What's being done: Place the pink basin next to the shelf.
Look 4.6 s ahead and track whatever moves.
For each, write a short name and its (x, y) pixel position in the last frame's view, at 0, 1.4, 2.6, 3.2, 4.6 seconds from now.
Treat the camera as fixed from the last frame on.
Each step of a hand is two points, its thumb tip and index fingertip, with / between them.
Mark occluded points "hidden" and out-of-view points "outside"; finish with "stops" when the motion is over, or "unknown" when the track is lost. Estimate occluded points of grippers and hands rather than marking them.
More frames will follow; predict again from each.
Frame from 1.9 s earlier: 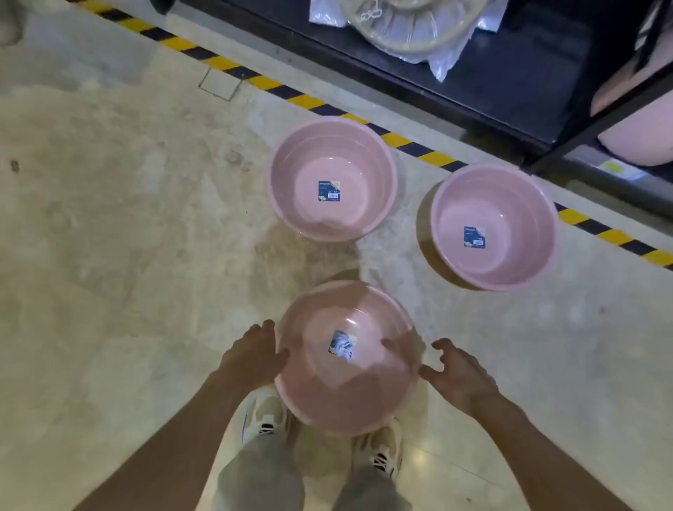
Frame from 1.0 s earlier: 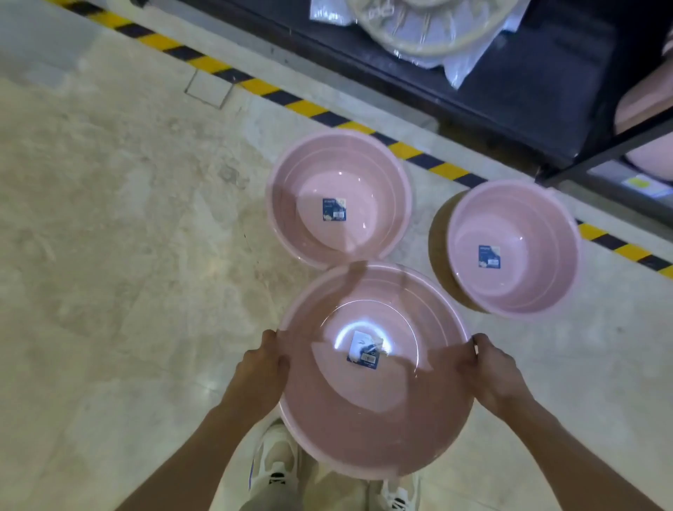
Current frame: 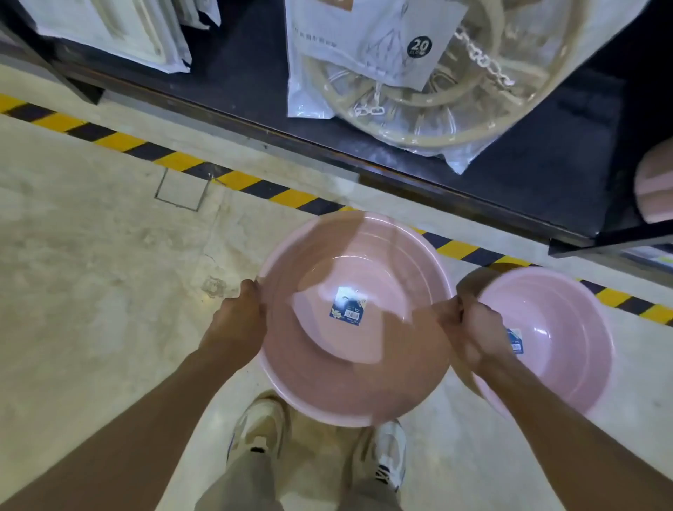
pink plastic basin: (355, 318) (390, 306) (620, 376) (554, 352) outside
left hand: (258, 301)/(253, 299) (295, 285)/(291, 271) (545, 322)/(537, 310) (490, 302)/(497, 295) outside
right hand: (447, 306)/(453, 317) (483, 327)/(486, 316) outside (613, 411)/(609, 401) outside

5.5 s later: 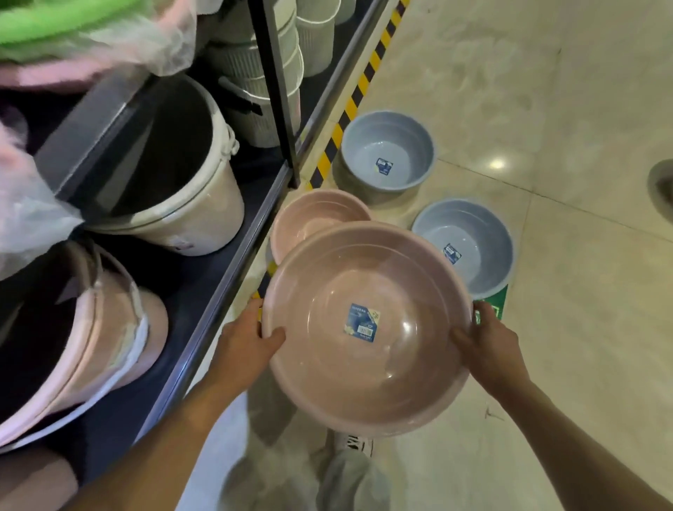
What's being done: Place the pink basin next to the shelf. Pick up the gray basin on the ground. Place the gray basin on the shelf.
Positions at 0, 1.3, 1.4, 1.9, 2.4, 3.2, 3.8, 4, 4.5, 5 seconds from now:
pink plastic basin: (368, 327) (328, 245) (327, 245) (315, 242) stops
gray plastic basin: (468, 244) (468, 244) (468, 244) (468, 244) (468, 244) (460, 250) (455, 135) (429, 119) (395, 137) (389, 155)
left hand: (286, 328)/(276, 310) (280, 245)/(269, 238) (281, 246)/(270, 239) (290, 233)/(276, 220) (435, 207)/(420, 201) (419, 230)/(410, 233) (402, 128)/(394, 130) (383, 116)/(371, 120) (354, 138)/(346, 141) (351, 160)/(341, 164)
right hand: (453, 331)/(464, 312) (374, 233)/(380, 227) (374, 234)/(379, 227) (389, 226)/(402, 222) (522, 231)/(538, 233) (501, 256)/(509, 256) (511, 129)/(518, 127) (479, 108)/(486, 106) (434, 123)/(438, 121) (428, 142)/(435, 140)

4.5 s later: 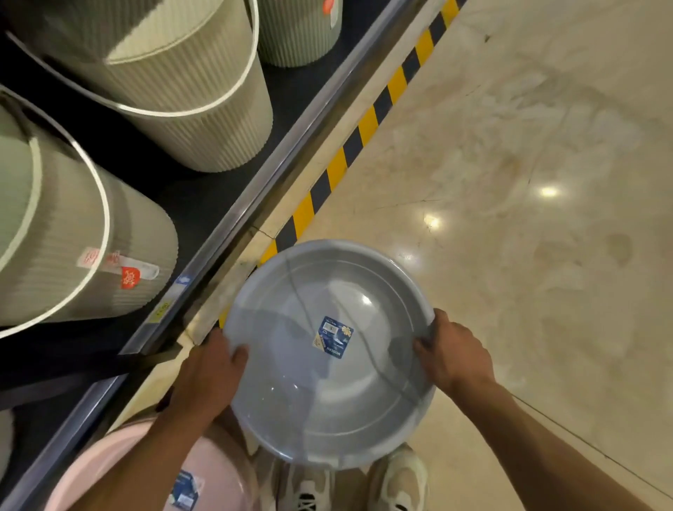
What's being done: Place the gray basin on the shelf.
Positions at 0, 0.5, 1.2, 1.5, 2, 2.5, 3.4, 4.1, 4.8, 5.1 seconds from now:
gray plastic basin: (329, 353) (327, 355) (433, 369) (645, 441) outside outside outside outside outside outside
left hand: (247, 344)/(230, 349) (254, 351)/(237, 353) (326, 322)/(304, 319) (498, 323)/(464, 314) outside outside outside outside outside outside
right hand: (417, 334)/(431, 321) (407, 341)/(421, 338) (563, 380)/(595, 394) outside outside outside outside outside outside outside

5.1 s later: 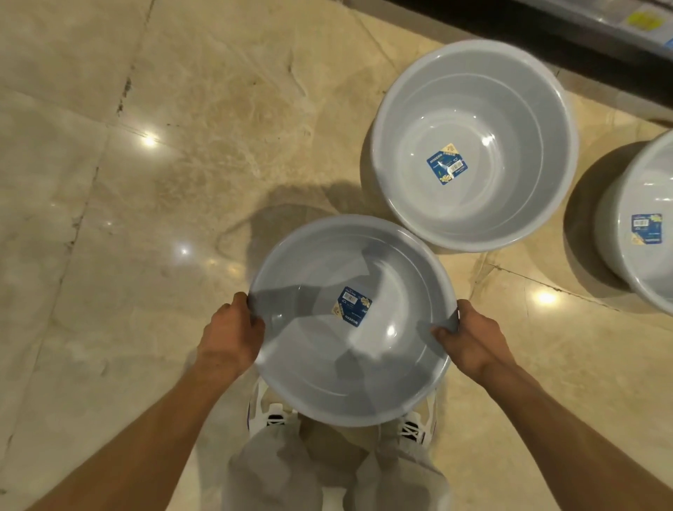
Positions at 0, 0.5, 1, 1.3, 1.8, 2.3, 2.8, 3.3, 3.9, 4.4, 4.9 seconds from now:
gray plastic basin: (353, 319) (356, 322) (526, 189) (566, 118) (494, 133) (473, 153) (614, 115) outside outside outside hidden
left hand: (249, 315)/(247, 311) (258, 312)/(243, 314) (356, 161)/(334, 158) (421, 82)/(401, 65) (401, 102)/(391, 90) (387, 152)/(381, 123) (521, 97)/(515, 41) outside outside outside unknown
right hand: (435, 325)/(450, 321) (453, 316)/(471, 312) outside outside (587, 161)/(608, 167) (551, 187)/(569, 186) outside outside outside outside unknown

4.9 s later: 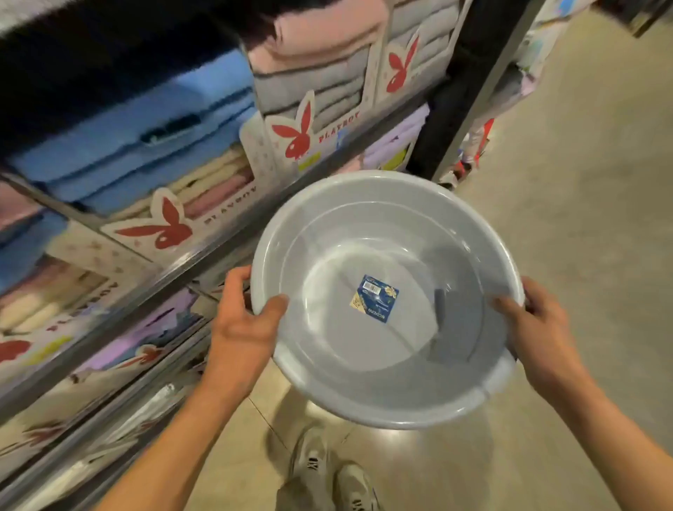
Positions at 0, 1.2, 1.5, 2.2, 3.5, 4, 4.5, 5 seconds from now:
gray plastic basin: (387, 299) hidden hidden hidden hidden outside outside outside

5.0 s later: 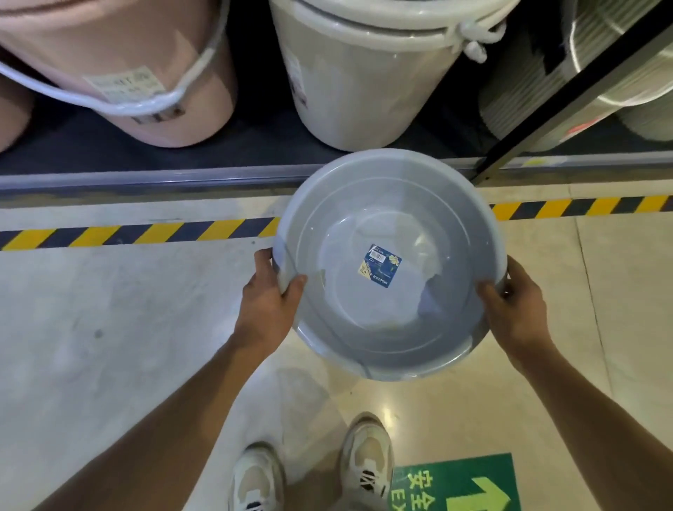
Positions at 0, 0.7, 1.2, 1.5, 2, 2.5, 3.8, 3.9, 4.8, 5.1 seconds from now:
gray plastic basin: (389, 263) (417, 264) (413, 262) (413, 261) (444, 228) outside hidden hidden hidden hidden
left hand: (302, 274)/(283, 260) (345, 264)/(330, 254) (355, 274)/(335, 259) (348, 275)/(342, 256) (343, 244)/(332, 214) unknown
right hand: (481, 284)/(484, 259) (495, 289)/(502, 283) (474, 292)/(482, 286) (475, 293)/(481, 286) (539, 274)/(548, 255) outside unknown

